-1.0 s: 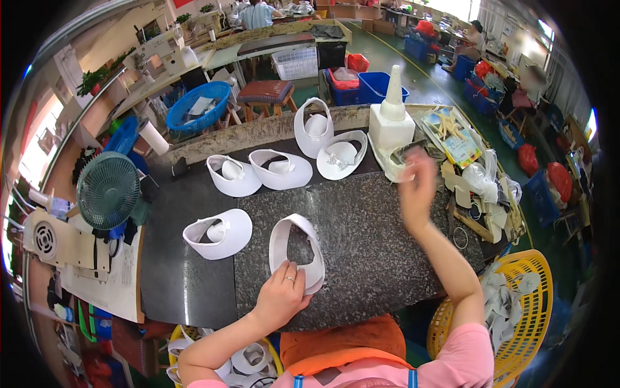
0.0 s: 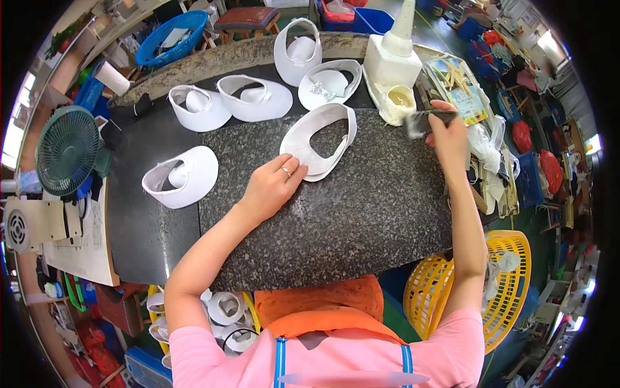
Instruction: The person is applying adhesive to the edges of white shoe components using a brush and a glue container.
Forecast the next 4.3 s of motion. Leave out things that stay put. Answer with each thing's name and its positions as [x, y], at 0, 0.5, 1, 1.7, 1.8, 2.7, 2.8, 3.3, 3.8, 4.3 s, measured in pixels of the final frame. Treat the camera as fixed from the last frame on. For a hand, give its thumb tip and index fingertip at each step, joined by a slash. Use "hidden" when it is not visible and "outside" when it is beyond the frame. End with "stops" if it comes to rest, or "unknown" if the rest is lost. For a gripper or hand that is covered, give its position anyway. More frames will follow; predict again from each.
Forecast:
white shoe upper: [318, 142] [310, 141] [315, 146] [288, 155] [291, 156] [286, 144] [284, 143] [273, 154] [263, 182] [214, 214]
dark flat glue brush: [428, 121] [308, 143] [336, 145] [327, 163] [317, 170] [307, 131] [309, 150] [370, 135] [282, 156] [317, 181]
left hand: [298, 176]/[306, 165] [296, 189]/[301, 176] [297, 190]/[300, 182] [253, 178]/[253, 173] [258, 179]/[258, 175] [290, 103]/[289, 102] [289, 104]/[288, 103] [239, 158]/[234, 129] [245, 199]/[237, 181] [187, 244]/[177, 226]
right hand: [426, 112]/[426, 95] [321, 142]/[311, 133] [348, 152]/[336, 146] [337, 166]/[327, 149] [325, 174]/[314, 160] [315, 150]/[307, 141] [319, 155]/[309, 148] [373, 131]/[366, 110] [293, 163]/[282, 151] [331, 184]/[314, 166]

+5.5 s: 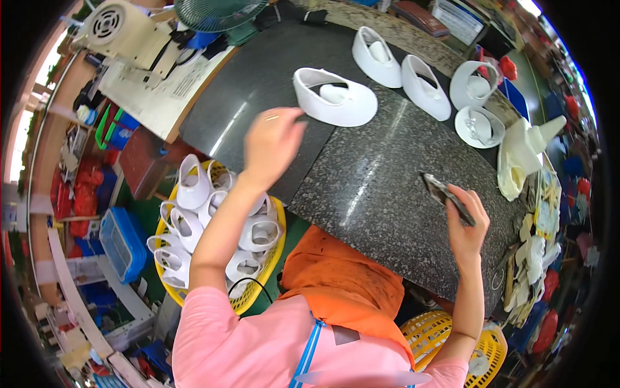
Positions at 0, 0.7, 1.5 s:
white shoe upper: [335, 98] [398, 135] [439, 154]
dark flat glue brush: [447, 198] [448, 159] [536, 191]
left hand: [290, 129]/[287, 116] [371, 94]/[414, 112] [423, 160]/[431, 155]
right hand: [452, 203]/[454, 187] [439, 159]/[451, 153] [539, 180]/[541, 176]

